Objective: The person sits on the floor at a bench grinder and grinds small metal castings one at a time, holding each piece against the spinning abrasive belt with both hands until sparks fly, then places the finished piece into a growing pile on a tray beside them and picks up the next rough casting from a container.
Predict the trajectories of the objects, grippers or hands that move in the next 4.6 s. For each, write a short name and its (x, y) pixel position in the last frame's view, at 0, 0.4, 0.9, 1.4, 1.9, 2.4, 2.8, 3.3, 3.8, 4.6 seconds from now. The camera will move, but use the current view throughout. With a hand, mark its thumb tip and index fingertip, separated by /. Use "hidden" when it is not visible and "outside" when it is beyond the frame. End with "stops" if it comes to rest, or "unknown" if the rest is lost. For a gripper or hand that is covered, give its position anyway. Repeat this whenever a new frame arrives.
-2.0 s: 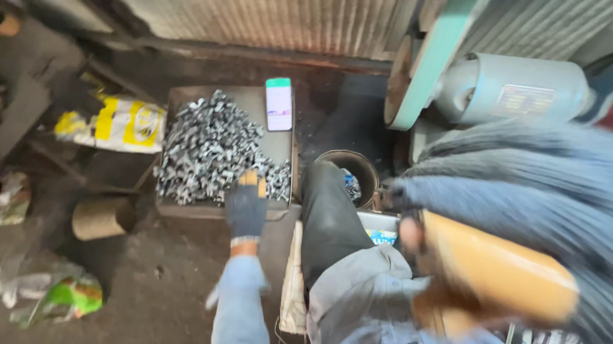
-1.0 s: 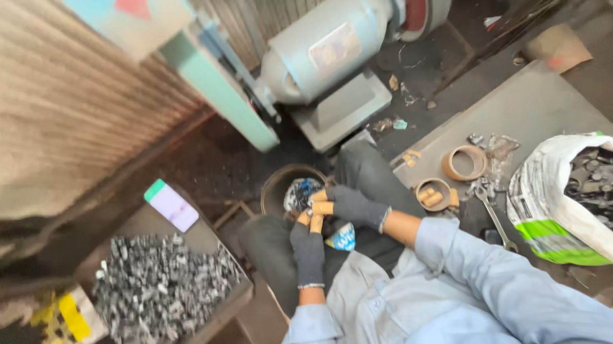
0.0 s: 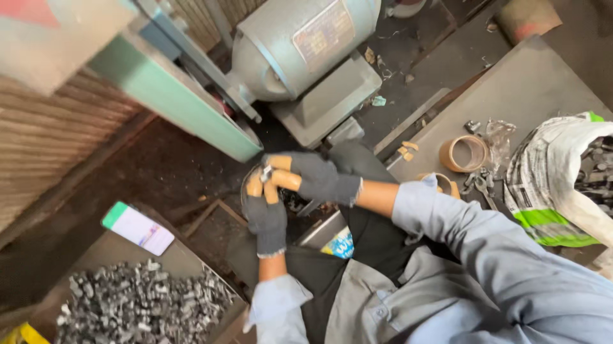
small metal casting: (266, 173) (265, 156) (272, 174) (274, 148) (281, 174) (265, 158) (272, 146) hidden hidden hidden
small metal casting: hidden hidden hidden hidden hidden hidden hidden hidden (283, 200) (260, 165)
left hand: (266, 177)/(262, 168) (267, 164)/(271, 160) (276, 179)/(268, 168) (272, 156)/(278, 152) (284, 182)/(273, 172) (266, 167)/(274, 170) (274, 160)/(269, 155) (168, 269)/(167, 268) (298, 203)/(281, 194) (267, 172)/(272, 169)
right hand: (274, 175)/(264, 167) (272, 159)/(272, 153) (282, 174)/(279, 157) (277, 151)/(278, 154) (291, 172)/(289, 172) (269, 156)/(271, 159) (277, 144)/(277, 142) (285, 234)/(279, 219) (291, 192)/(283, 192) (271, 168)/(282, 170)

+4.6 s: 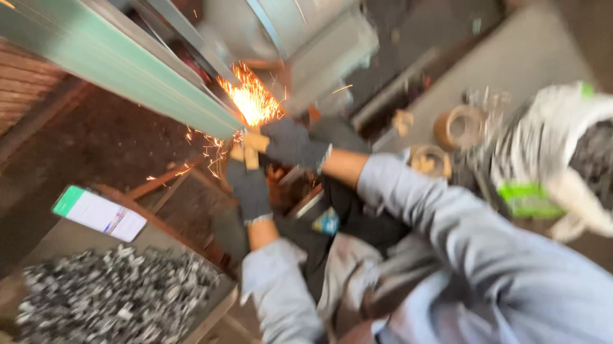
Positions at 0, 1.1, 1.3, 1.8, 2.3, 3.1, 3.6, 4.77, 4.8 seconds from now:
small metal casting: (239, 137) (259, 149) (256, 126) (260, 111) (262, 142) (260, 116) hidden hidden hidden
left hand: (248, 145)/(253, 141) (265, 152)/(252, 140) (257, 136)/(257, 126) (263, 117)/(269, 115) (263, 150)/(259, 139) (259, 137)/(254, 130) (155, 233)/(149, 230) (253, 142)/(251, 135) (253, 142)/(252, 136)
right hand: (252, 141)/(264, 141) (269, 156)/(256, 137) (264, 129)/(261, 122) (272, 114)/(271, 114) (272, 144)/(267, 145) (268, 111)/(266, 106) (273, 218)/(262, 199) (249, 136)/(252, 130) (251, 138)/(252, 132)

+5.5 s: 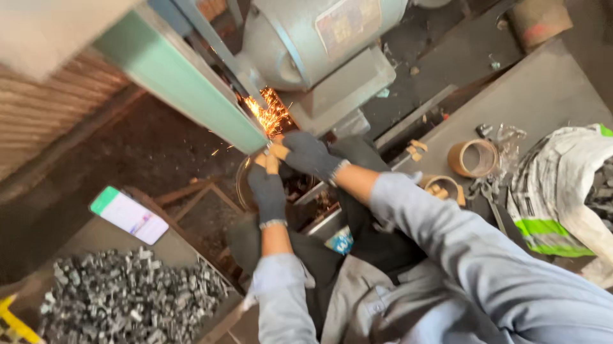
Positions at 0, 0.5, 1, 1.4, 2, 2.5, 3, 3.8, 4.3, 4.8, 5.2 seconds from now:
small metal casting: (269, 145) (275, 167) (275, 141) (288, 154) (267, 147) (284, 141) hidden hidden hidden hidden hidden
small metal casting: hidden hidden hidden hidden hidden hidden hidden (262, 148) (265, 150) (266, 147) (275, 146)
left hand: (272, 157)/(270, 153) (280, 172)/(271, 160) (272, 148)/(277, 143) (291, 164)/(279, 153) (267, 157)/(273, 154) (280, 168)/(271, 161) (153, 246)/(149, 247) (267, 158)/(267, 149) (270, 163)/(271, 156) (268, 155)/(273, 149) (278, 159)/(268, 148)
right hand: (271, 148)/(272, 143) (288, 167)/(281, 147) (280, 142)/(283, 145) (298, 156)/(296, 157) (276, 149)/(276, 149) (292, 144)/(293, 127) (299, 219)/(289, 200) (269, 156)/(262, 157) (273, 158)/(269, 159) (272, 151)/(278, 150) (285, 148)/(280, 139)

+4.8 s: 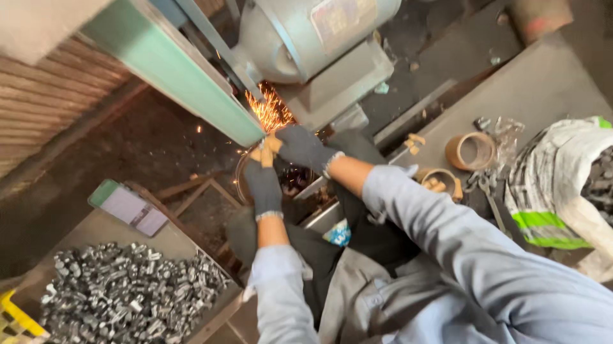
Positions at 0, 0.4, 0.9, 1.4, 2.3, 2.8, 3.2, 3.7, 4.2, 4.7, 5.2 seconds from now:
small metal casting: (263, 141) (272, 140) (269, 130) (286, 135) (271, 139) (273, 141) (275, 126) hidden hidden hidden hidden
left hand: (265, 149)/(271, 144) (275, 153)/(266, 142) (265, 139)/(273, 134) (290, 151)/(282, 140) (267, 147)/(272, 143) (272, 150)/(273, 144) (274, 133)/(281, 135) (134, 217)/(130, 220) (122, 230)/(117, 232) (223, 250)/(210, 233) (306, 193)/(283, 176)
right hand: (270, 145)/(276, 144) (282, 142)/(276, 133) (273, 134)/(272, 130) (292, 135)/(289, 139) (279, 145)/(279, 145) (282, 145)/(278, 143) (283, 129)/(285, 134) (291, 192)/(285, 175) (309, 206)/(303, 188) (288, 223)/(270, 201) (308, 176)/(299, 175)

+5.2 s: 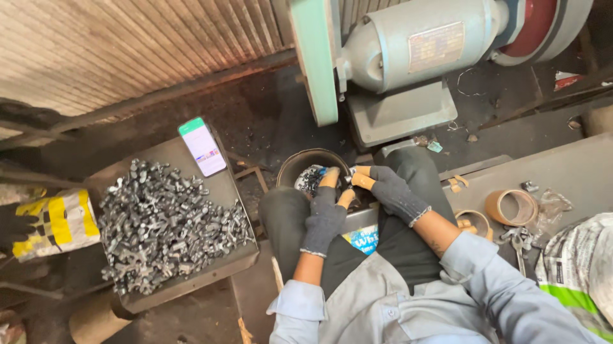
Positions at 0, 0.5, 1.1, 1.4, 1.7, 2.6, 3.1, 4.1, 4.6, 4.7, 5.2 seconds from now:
small metal casting: (350, 176) (327, 140) (333, 143) (328, 142) (338, 134) (340, 136) (337, 165) (343, 132) hidden hidden hidden
left hand: (347, 192)/(334, 170) (328, 148)/(329, 142) (333, 151)/(330, 142) (327, 150)/(329, 145) (340, 141)/(342, 139) (335, 141)/(340, 140) (336, 169)/(331, 158) (338, 143)/(335, 141) (198, 183)/(187, 169) (206, 179)/(190, 168) (352, 194)/(349, 184)
right hand: (355, 178)/(346, 176) (330, 147)/(328, 143) (341, 144)/(337, 134) (332, 143)/(334, 145) (345, 134)/(347, 137) (344, 135)/(343, 139) (348, 159)/(346, 161) (348, 136)/(345, 138) (328, 202)/(325, 185) (328, 206)/(325, 192) (354, 178)/(348, 176)

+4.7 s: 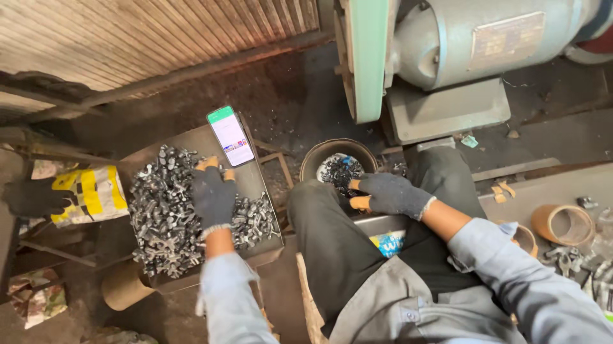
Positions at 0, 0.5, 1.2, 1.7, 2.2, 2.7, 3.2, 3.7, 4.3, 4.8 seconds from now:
small metal casting: hidden (379, 184) (360, 137) (370, 136) (370, 133) (373, 148) (378, 139) (372, 129) (388, 155) (365, 131)
left hand: (234, 170)/(218, 158) (383, 194)/(379, 183) (361, 141)/(363, 137) (367, 146)/(365, 135) (369, 141)/(368, 136) (373, 155)/(369, 144) (377, 146)/(380, 141) (368, 137)/(373, 134) (387, 163)/(379, 147) (364, 135)/(361, 133)
right hand: (357, 205)/(353, 189) (387, 178)/(380, 175) (361, 141)/(360, 136) (376, 141)/(373, 136) (373, 136)/(383, 144) (382, 154)/(381, 132) (386, 147)/(386, 136) (380, 133)/(379, 135) (407, 174)/(387, 153) (373, 132)/(370, 142)

